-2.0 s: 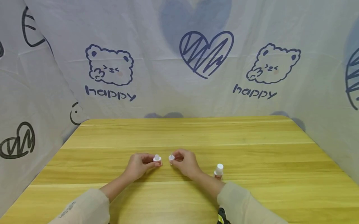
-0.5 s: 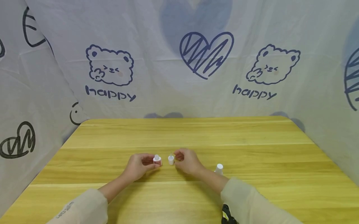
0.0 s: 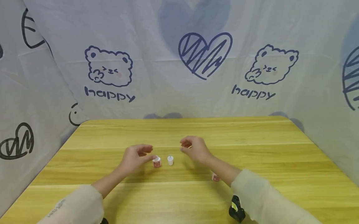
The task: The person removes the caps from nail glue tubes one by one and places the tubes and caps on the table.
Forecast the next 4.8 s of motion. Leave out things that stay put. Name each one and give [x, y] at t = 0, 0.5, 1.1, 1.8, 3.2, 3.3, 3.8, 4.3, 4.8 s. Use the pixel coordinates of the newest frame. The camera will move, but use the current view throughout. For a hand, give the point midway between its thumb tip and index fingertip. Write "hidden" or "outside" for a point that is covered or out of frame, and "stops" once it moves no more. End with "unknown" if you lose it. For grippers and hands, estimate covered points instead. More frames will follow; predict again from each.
left hand: [155, 150] [158, 140] [174, 149] [189, 164] [210, 171] [211, 171] [216, 173] stops
right hand: [179, 145] [187, 143] [203, 145] [212, 154] [214, 165] stops

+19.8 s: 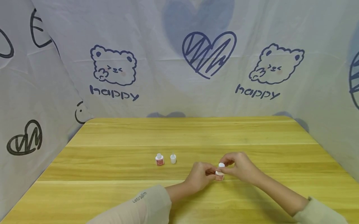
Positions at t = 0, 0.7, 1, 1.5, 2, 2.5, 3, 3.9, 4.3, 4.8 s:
white nail glue cap with brush: [222, 166] [221, 166] [222, 165] [223, 163] [225, 163] [226, 164] [228, 163] [232, 164] [232, 166] [234, 169]
right hand: [215, 166] [215, 164] [215, 163] [217, 162] [218, 161] [221, 161] [223, 160] [227, 161] [227, 164] [227, 168]

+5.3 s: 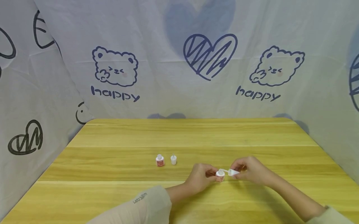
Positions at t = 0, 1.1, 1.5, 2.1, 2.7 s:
left hand: [218, 173] [218, 173] [216, 173] [215, 173] [207, 172]

